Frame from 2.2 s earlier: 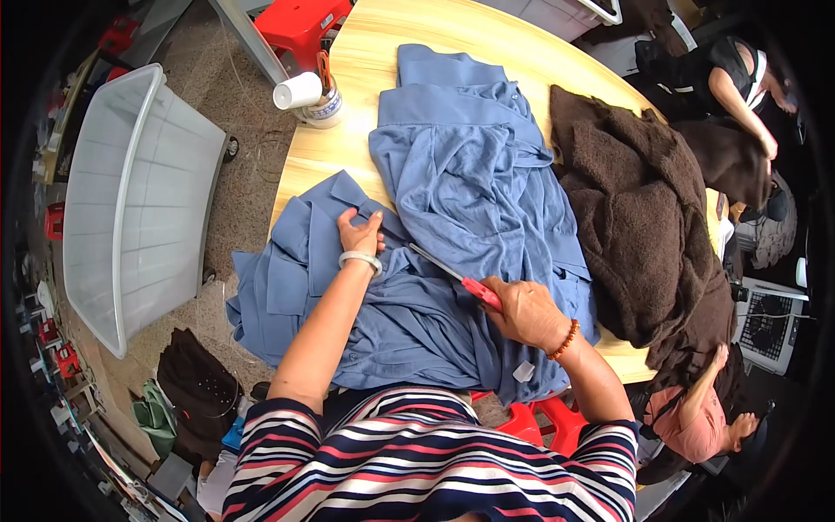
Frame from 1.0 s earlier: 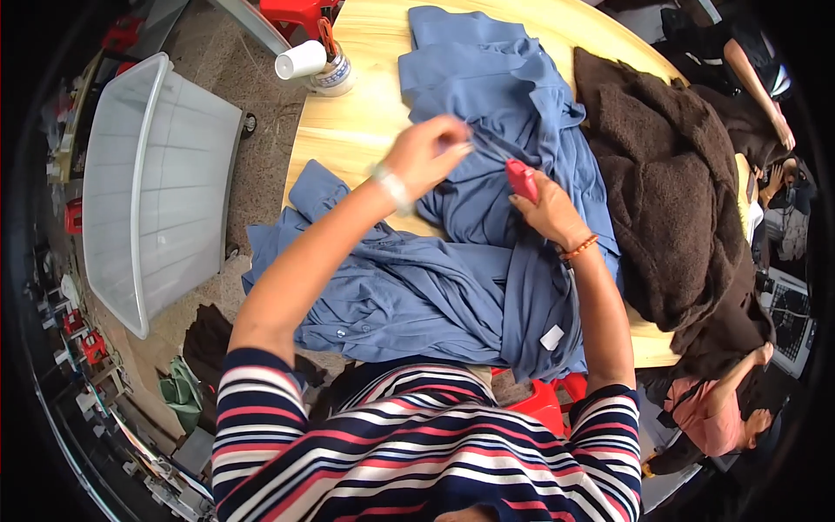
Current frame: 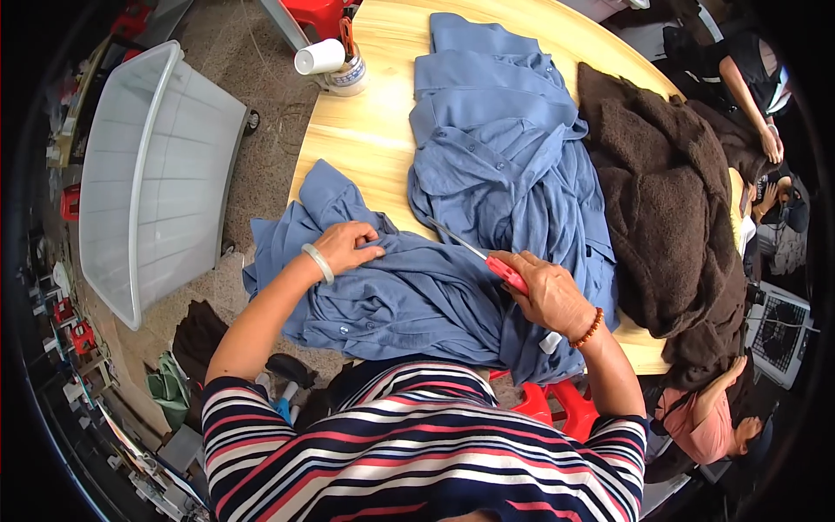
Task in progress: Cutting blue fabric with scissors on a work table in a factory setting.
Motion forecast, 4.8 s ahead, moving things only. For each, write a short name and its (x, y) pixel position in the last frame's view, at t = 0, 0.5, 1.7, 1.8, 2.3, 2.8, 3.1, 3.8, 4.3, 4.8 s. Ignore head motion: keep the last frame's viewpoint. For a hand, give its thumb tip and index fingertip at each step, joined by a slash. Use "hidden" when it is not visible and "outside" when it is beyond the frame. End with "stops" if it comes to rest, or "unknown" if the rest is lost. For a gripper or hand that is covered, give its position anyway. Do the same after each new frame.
red air blow gun: (504, 273) (494, 282) (487, 288) (482, 293) (447, 296) (465, 290) (447, 307) (426, 293) (439, 327) (532, 225)
blue collared shirt: (411, 287) (411, 283) (406, 283) (407, 283) (394, 280) (394, 296) (398, 294) (379, 290) (399, 280) (534, 210)
left hand: (372, 253)/(370, 238) (380, 243)/(378, 233) (371, 269)/(349, 261) (374, 256)/(358, 260) (358, 240)/(365, 242) (330, 334)/(324, 334) (363, 289)/(343, 272) (329, 247)/(328, 245) (331, 226)/(331, 226) (510, 147)/(505, 116)
right hand: (515, 289)/(498, 254) (507, 297)/(491, 263) (499, 306)/(487, 272) (495, 311)/(485, 280) (466, 311)/(466, 294) (478, 306)/(471, 278) (468, 318)/(457, 294) (442, 306)/(443, 287) (457, 334)/(452, 318) (528, 243)/(531, 207)

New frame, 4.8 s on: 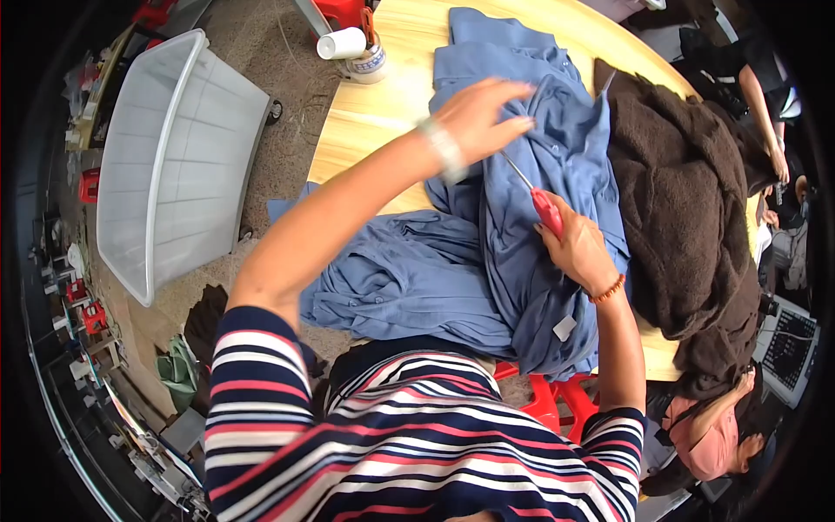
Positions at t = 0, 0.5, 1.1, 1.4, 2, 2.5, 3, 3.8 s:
red air blow gun: (545, 210) (497, 299) (472, 291) (482, 312) (490, 325) (461, 335) (432, 295) (472, 314)
blue collared shirt: (404, 277) (404, 275) (405, 254) (412, 256) (406, 270) (406, 267) (458, 220) (509, 224)
blue collared shirt: hidden hidden hidden hidden hidden hidden (366, 303) (378, 279)
left hand: (523, 129)/(519, 101) (387, 265)/(388, 270) (383, 242)/(386, 243) (393, 247)/(394, 245) (381, 286)/(374, 279) (343, 280)/(343, 273) (447, 123)/(454, 112) (358, 262)/(346, 265)
right hand: (541, 228)/(544, 193) (511, 311)/(497, 279) (482, 302)/(481, 283) (491, 320)/(492, 300) (500, 336)/(498, 316) (480, 342)/(477, 321) (458, 304)/(436, 268) (486, 318)/(471, 297)

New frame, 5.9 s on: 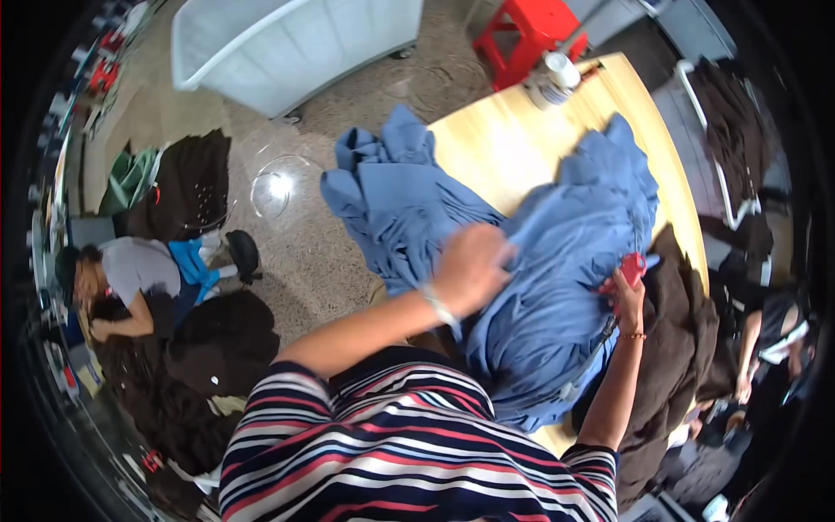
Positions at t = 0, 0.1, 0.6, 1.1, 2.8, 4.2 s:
red air blow gun: (630, 269) (632, 273) (550, 300) (494, 296) (494, 304) (534, 261)
blue collared shirt: (411, 222) (411, 222) (437, 247) (443, 227) (433, 217) (463, 203)
left hand: (505, 280)/(513, 252) (427, 242)/(414, 201) (436, 189)/(422, 166) (450, 171)/(443, 162) (440, 180)/(438, 144) (493, 130)/(497, 111)
right hand: (617, 267)/(615, 271) (618, 274)/(615, 280) (542, 315)/(551, 285) (491, 311)/(498, 286) (495, 320)/(497, 294) (528, 277)/(537, 254)

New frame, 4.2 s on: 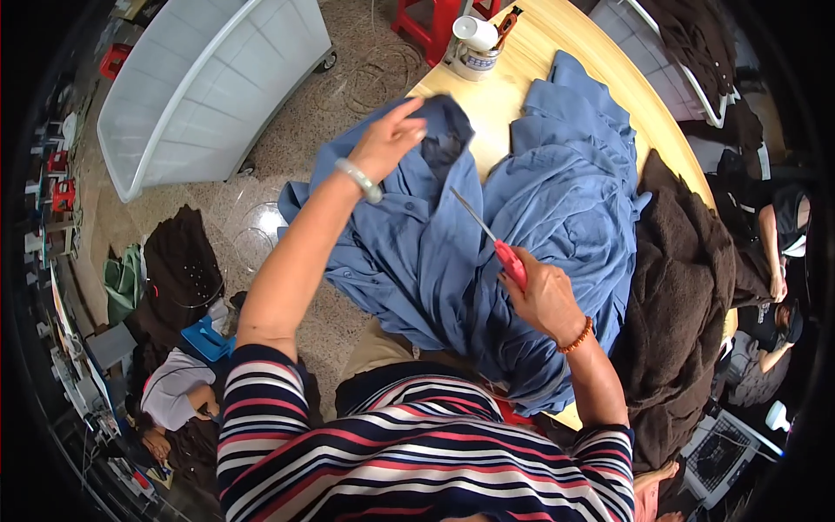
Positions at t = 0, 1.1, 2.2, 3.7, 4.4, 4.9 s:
red air blow gun: (509, 260) (457, 256) (540, 213) (501, 287) (491, 286) (485, 287)
blue collared shirt: (417, 222) (412, 226) (523, 254) (536, 229) stops
blue collared shirt: hidden hidden (405, 288) (406, 262) (394, 252) (404, 262)
left hand: (419, 136)/(419, 109) (365, 204)/(363, 196) (616, 170)/(616, 164) (404, 201)/(403, 216) (346, 170)/(342, 169) (395, 223)/(392, 225)
right hand: (506, 280)/(510, 251) (464, 275)/(467, 256) (525, 222)/(534, 223) (504, 306)/(502, 276) (499, 303)/(494, 272) (490, 304)/(487, 275)

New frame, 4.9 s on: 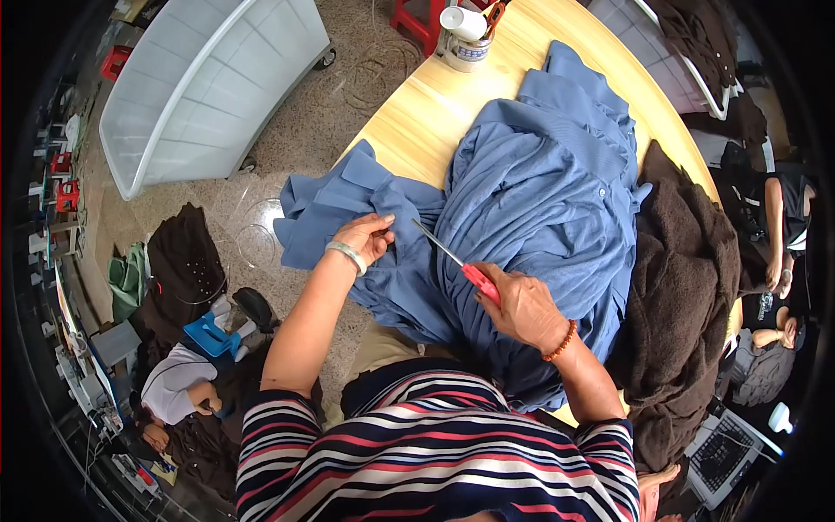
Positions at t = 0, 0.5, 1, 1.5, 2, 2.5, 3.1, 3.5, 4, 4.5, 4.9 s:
red air blow gun: (478, 279) (438, 268) (466, 291) (472, 277) (475, 298) (427, 308) (438, 316) (401, 317) (569, 178) (584, 165) (426, 223)
blue collared shirt: (398, 254) (388, 250) (397, 237) (399, 253) (396, 251) (397, 249) (393, 250) (388, 239) (509, 279) (546, 226) (546, 226)
left hand: (388, 215)/(386, 217) (368, 205)/(368, 213) (393, 231)/(391, 234) (390, 213)/(388, 216) (379, 268)/(372, 258) (380, 237)/(378, 239) (341, 253)/(337, 249) (352, 227)/(351, 226) (521, 217)/(516, 205) (395, 242)/(398, 198) (394, 234)/(403, 189)
right hand: (482, 296)/(479, 267) (451, 284)/(462, 269) (474, 307)/(485, 294) (477, 295)/(488, 279) (480, 315)/(484, 293) (444, 321)/(451, 307) (452, 328)/(461, 315) (428, 324)/(427, 314) (549, 188)/(548, 178) (563, 169)/(566, 167) (424, 234)/(429, 210)

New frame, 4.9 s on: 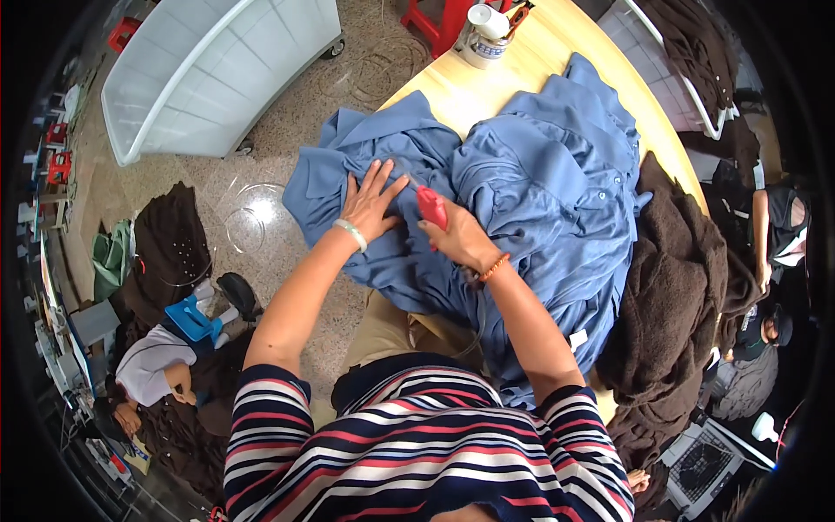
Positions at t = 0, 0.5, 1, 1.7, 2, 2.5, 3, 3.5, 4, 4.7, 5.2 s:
red air blow gun: (431, 207) (517, 186) (515, 185) (519, 237) (496, 326) (517, 283) (513, 268) (523, 269) (520, 287) (526, 292) (526, 285)
blue collared shirt: (391, 215) (407, 196) (420, 212) (404, 235) (409, 233) (427, 218) (452, 189) (442, 188) (439, 222) (441, 228) (459, 211)
left hand: (394, 220)/(407, 175) (396, 138)/(378, 108) (374, 295)/(384, 283) (448, 211)/(438, 203) (432, 224)/(430, 217) (449, 198)/(451, 181) (412, 198)/(412, 178) (414, 257)/(427, 246) (396, 222)/(395, 201) (398, 242)/(391, 218) (377, 191)/(375, 191)
right hand: (428, 218)/(433, 196) (501, 192)/(505, 193) (500, 192)/(502, 191) (514, 259)/(522, 230) (504, 341)/(509, 316) (519, 298)/(526, 281) (514, 287)/(519, 267) (523, 285)/(527, 266) (523, 303)/(526, 283) (530, 306)/(531, 288) (529, 302)/(532, 280)

